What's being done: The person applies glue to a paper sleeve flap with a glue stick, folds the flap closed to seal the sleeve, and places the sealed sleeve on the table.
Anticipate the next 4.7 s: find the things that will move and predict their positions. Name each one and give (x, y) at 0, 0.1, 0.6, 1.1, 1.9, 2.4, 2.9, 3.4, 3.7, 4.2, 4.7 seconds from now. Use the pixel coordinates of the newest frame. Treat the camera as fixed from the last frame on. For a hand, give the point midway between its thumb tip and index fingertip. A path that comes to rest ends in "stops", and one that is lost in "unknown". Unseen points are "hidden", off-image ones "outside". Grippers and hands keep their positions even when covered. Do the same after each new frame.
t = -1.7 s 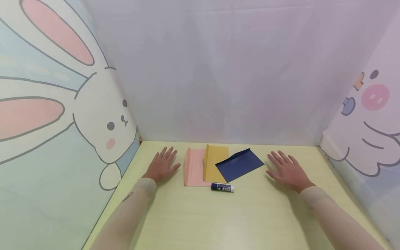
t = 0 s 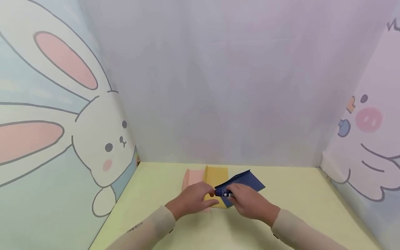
blue and white glue stick: (227, 194) (227, 194) (225, 197) (224, 198) (223, 195) (227, 195) (226, 197) (229, 187) (227, 187) (225, 186) (223, 186)
dark blue glue stick cap: (218, 192) (218, 193) (218, 196) (216, 197) (212, 196) (182, 185) (167, 190) stops
left hand: (217, 201) (219, 200) (219, 201) (217, 204) (212, 200) (184, 192) (165, 198) (168, 193) (188, 186) (225, 202) (224, 204)
right hand: (227, 198) (228, 198) (224, 202) (224, 202) (225, 200) (228, 198) (226, 200) (227, 192) (224, 189) stops

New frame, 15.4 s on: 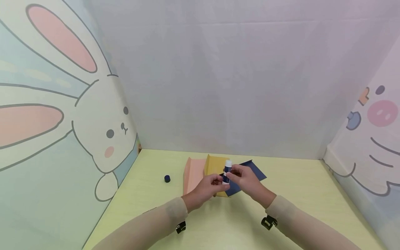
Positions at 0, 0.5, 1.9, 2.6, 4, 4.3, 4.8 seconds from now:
blue and white glue stick: (227, 172) (227, 173) (249, 173) (252, 175) (244, 176) (239, 186) (233, 192)
navy blue paper envelope: (254, 169) (254, 169) (237, 179) (238, 177) (239, 206) (237, 209) (237, 209)
left hand: (228, 188) (229, 191) (223, 180) (222, 182) (221, 204) (225, 207) (224, 208)
right hand: (226, 176) (226, 177) (248, 174) (252, 175) (243, 179) (234, 190) (230, 200)

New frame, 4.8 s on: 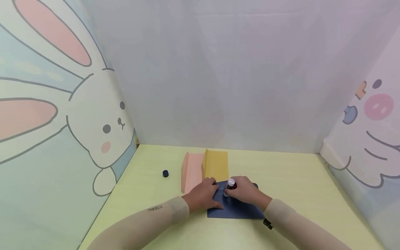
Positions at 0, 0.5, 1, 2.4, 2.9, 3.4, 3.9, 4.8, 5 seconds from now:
blue and white glue stick: (231, 186) (230, 187) (237, 188) (232, 184) (228, 187) (231, 187) (236, 187) stops
right hand: (228, 194) (228, 196) (235, 197) (232, 192) (228, 196) (232, 195) (236, 195) stops

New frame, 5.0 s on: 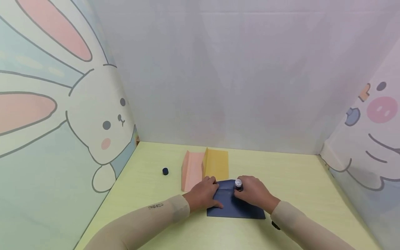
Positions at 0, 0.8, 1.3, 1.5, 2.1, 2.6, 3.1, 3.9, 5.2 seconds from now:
blue and white glue stick: (238, 186) (228, 186) (233, 186) (236, 186) (241, 186) (242, 185) (235, 182) (227, 185) (240, 186)
right hand: (239, 194) (228, 194) (233, 194) (236, 195) (242, 194) (242, 193) (235, 190) (227, 193) (240, 194)

